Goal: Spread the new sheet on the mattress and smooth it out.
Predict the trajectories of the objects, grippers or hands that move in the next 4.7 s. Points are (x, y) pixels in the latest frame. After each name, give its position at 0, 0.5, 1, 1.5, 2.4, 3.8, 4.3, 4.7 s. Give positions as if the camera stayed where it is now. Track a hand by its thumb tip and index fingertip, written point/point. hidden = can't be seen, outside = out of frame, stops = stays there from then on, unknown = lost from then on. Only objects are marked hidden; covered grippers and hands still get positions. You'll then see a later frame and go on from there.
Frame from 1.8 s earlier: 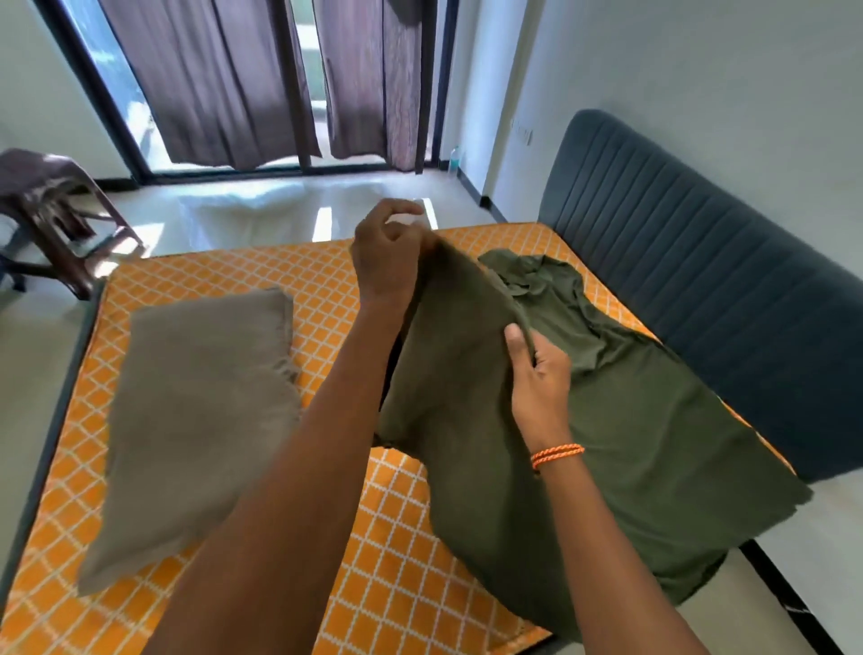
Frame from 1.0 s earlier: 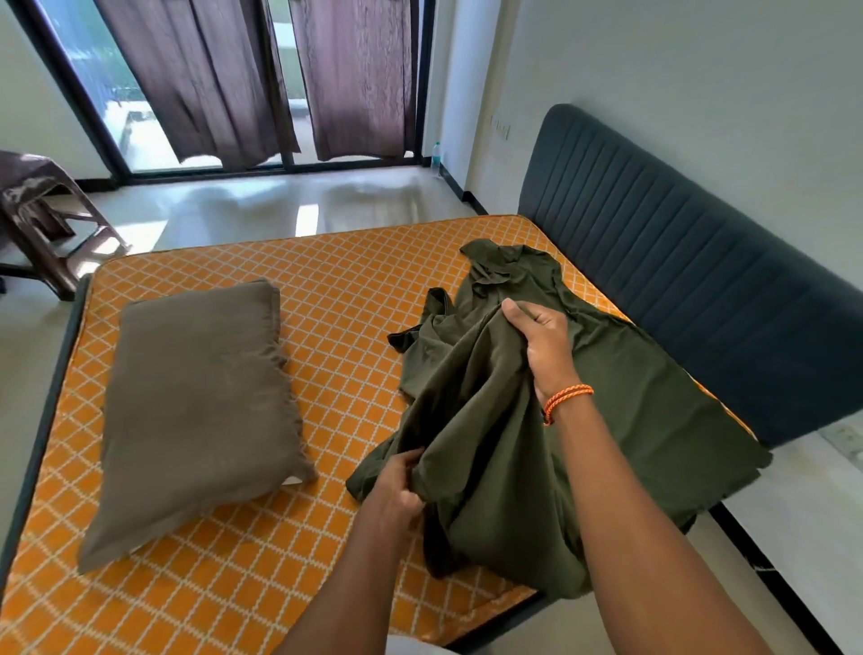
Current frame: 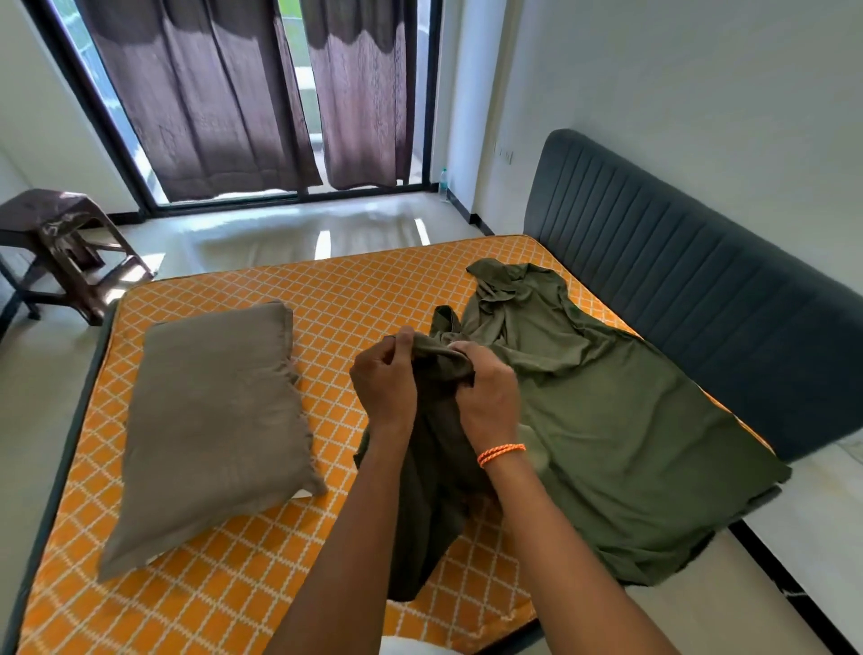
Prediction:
olive green bedsheet: (573, 419) (572, 423) (579, 420) (539, 430) (493, 452) (500, 431) (492, 411) (477, 392)
left hand: (406, 325)/(422, 350) (389, 368)/(382, 317) (452, 432)/(436, 394) (345, 401)/(363, 392) (176, 528)/(199, 511) (376, 457)/(389, 454) (432, 422)/(424, 426) (402, 400)/(400, 410)
right hand: (467, 371)/(453, 341) (467, 313)/(453, 322) (447, 325)/(432, 334) (539, 329)/(523, 332) (296, 604)/(279, 596) (424, 467)/(414, 470) (419, 409)/(431, 399) (414, 383)/(419, 386)

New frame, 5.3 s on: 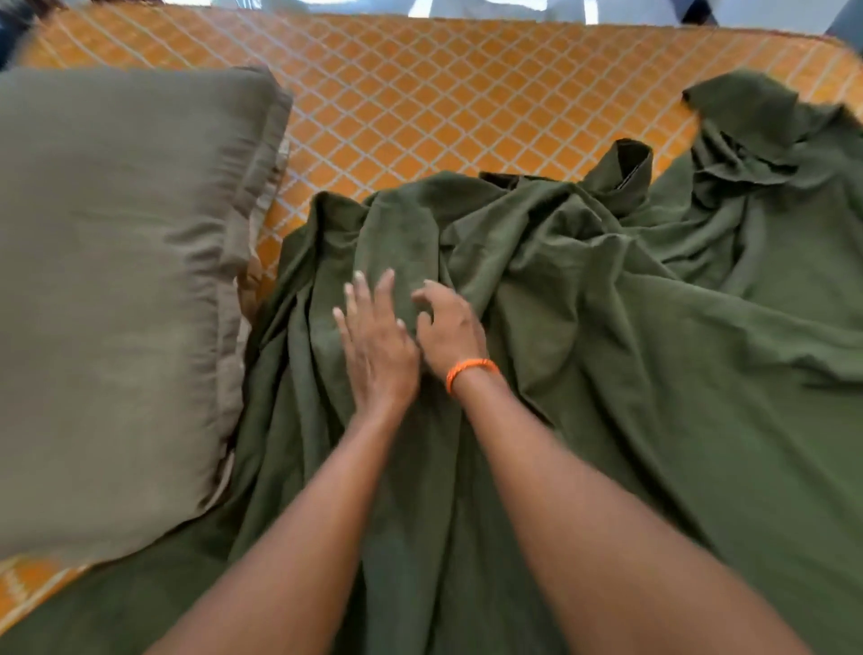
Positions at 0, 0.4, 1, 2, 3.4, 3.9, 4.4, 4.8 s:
olive green bedsheet: (566, 378) (556, 444) (566, 560) outside outside outside (589, 630) (596, 641)
left hand: (400, 320)/(383, 273) (462, 551)/(467, 503) outside/(510, 650) outside outside outside outside outside
right hand: (425, 316)/(415, 294) (481, 514)/(488, 466) outside outside outside outside outside outside

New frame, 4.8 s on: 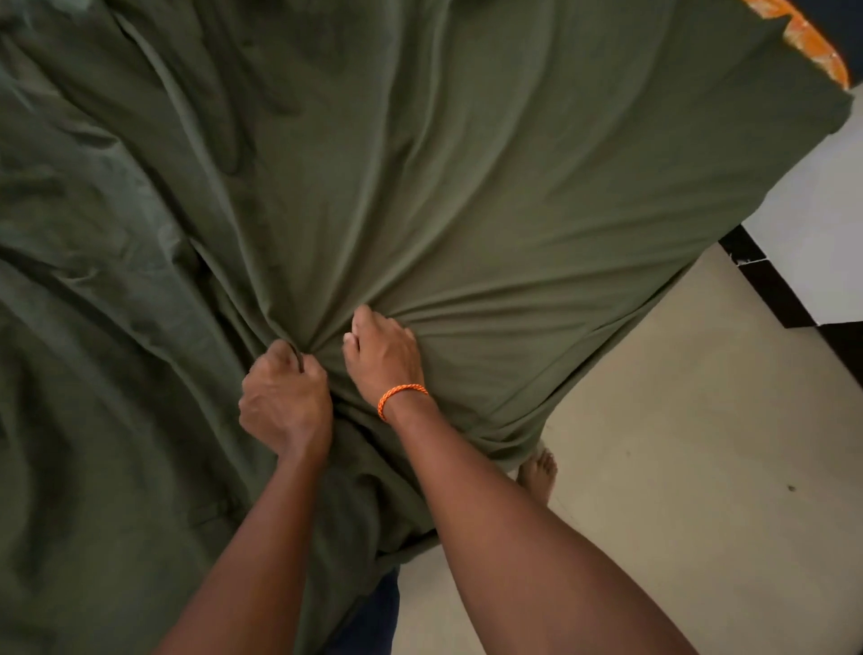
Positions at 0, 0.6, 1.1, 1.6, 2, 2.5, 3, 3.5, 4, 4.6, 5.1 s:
olive green bedsheet: (364, 270) (513, 201) (582, 110) (607, 0) outside outside outside outside outside outside outside
left hand: (301, 356)/(299, 375) (562, 312)/(561, 294) (654, 181)/(643, 172) outside (736, 3)/outside outside outside outside (769, 14)/outside (780, 0)/(758, 14) (773, 8)/(761, 14)
right hand: (348, 333)/(355, 334) (615, 294)/(603, 280) (709, 154)/(708, 137) (778, 14)/(787, 4) (803, 22)/(793, 44) (843, 46)/(840, 60) outside (820, 53)/(812, 42) (800, 45)/(805, 32) (767, 28)/(755, 41) (839, 60)/(839, 60)

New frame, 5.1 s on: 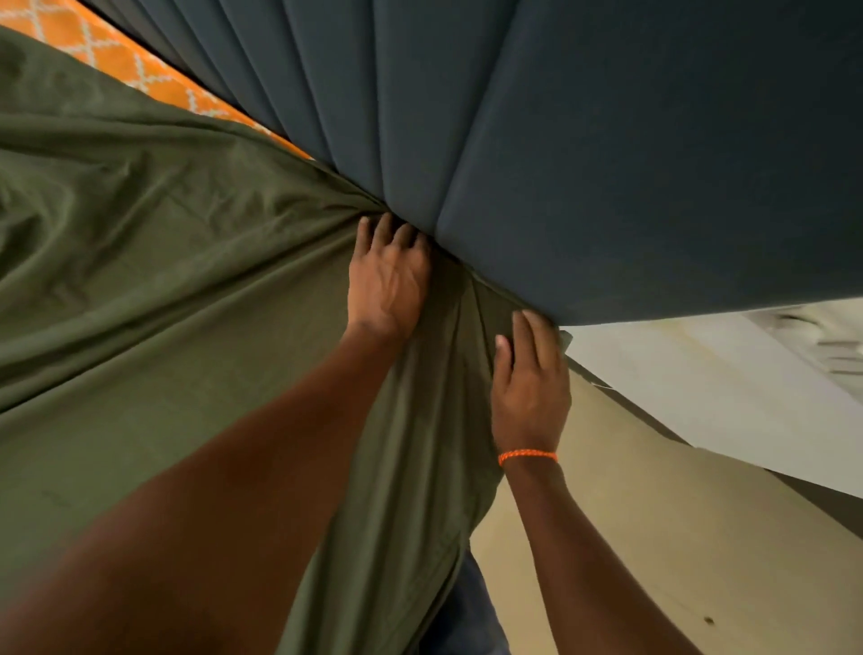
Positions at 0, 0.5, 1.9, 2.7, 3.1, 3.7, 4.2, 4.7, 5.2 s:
olive green bedsheet: (216, 324) (245, 358) (53, 470) outside outside outside outside (9, 255) outside
left hand: (415, 256)/(414, 250) (521, 338)/(523, 308) (222, 383)/(208, 364) (35, 213)/(11, 213) (49, 137)/(3, 106) (87, 138)/(50, 94) (96, 136)/(50, 92) (95, 136)/(50, 97) outside
right hand: (512, 337)/(525, 317) (535, 315)/(523, 323) (369, 366)/(360, 350) (108, 87)/(105, 87) (125, 93)/(52, 37) (186, 116)/(223, 122) (179, 139)/(169, 112) (93, 50)/(173, 79) outside

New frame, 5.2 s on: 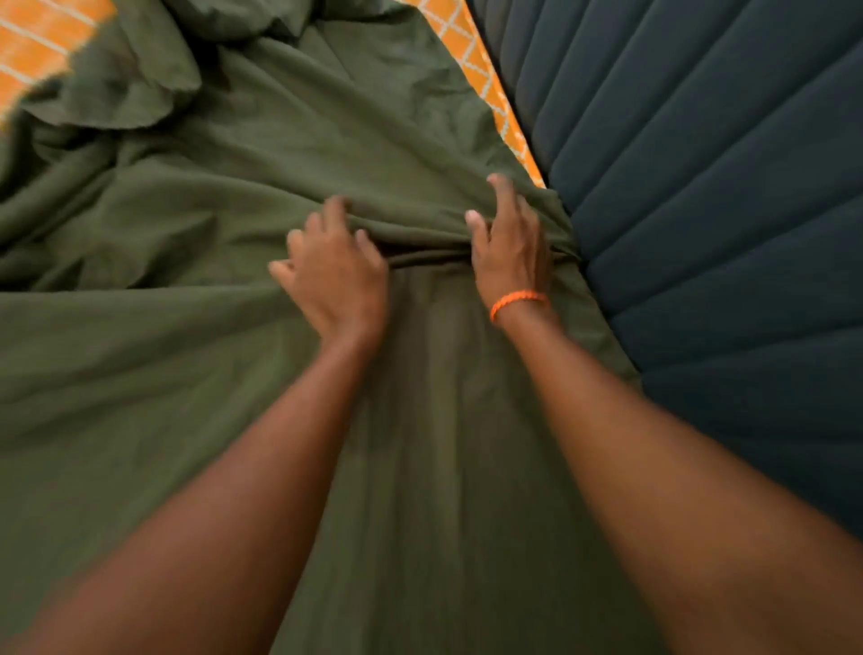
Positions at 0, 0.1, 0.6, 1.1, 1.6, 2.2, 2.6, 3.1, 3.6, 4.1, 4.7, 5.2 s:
olive green bedsheet: (283, 338) (325, 324) (373, 277) (385, 263) (376, 228) (282, 179) (286, 132) (266, 141) (285, 121) (272, 122) (257, 87) (266, 87)
left hand: (363, 228)/(339, 195) (322, 212)/(277, 166) (396, 149)/(389, 134) (407, 135)/(418, 78) (401, 134)/(411, 84) (397, 142)/(396, 84) (398, 140)/(397, 75) (394, 143)/(395, 83) (394, 139)/(396, 78) (395, 139)/(394, 80) (394, 151)/(392, 92) (390, 156)/(387, 97)
right hand: (475, 212)/(497, 178) (444, 175)/(503, 130) (477, 143)/(497, 114) (492, 117)/(507, 122) (487, 100)/(505, 144) (367, 60)/(399, 19) outside outside (433, 15)/(466, 21) outside outside outside

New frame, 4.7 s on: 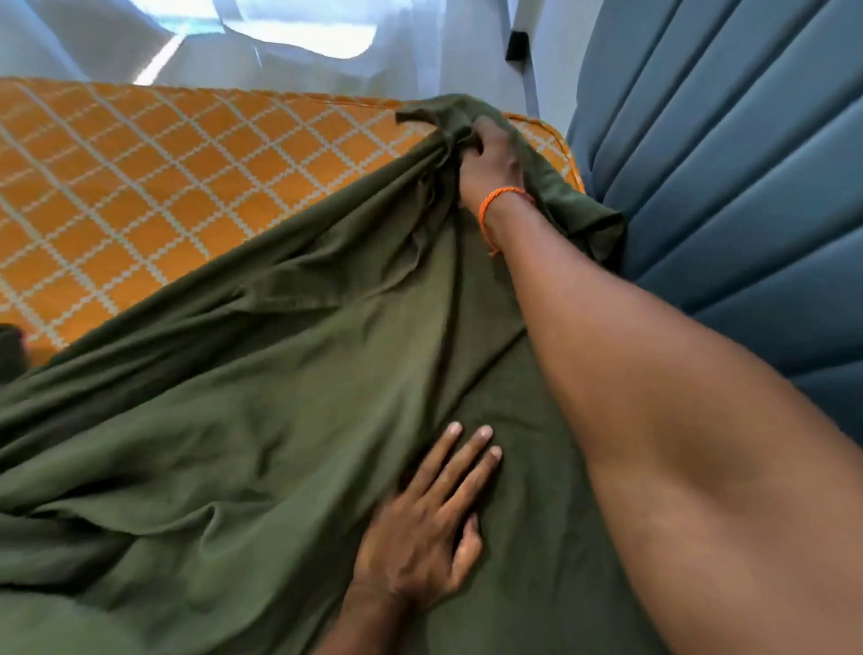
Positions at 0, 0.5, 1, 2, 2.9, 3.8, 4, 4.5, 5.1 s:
olive green bedsheet: (324, 419) (335, 413) (323, 413) outside outside outside outside outside outside
left hand: (477, 531)/(493, 451) (470, 526)/(485, 448) (468, 521)/(482, 445) (477, 515)/(503, 455) outside outside outside outside outside
right hand: (475, 151)/(462, 151) (542, 194)/(532, 177) (556, 206)/(581, 228) (514, 533)/(558, 484) outside outside outside outside outside

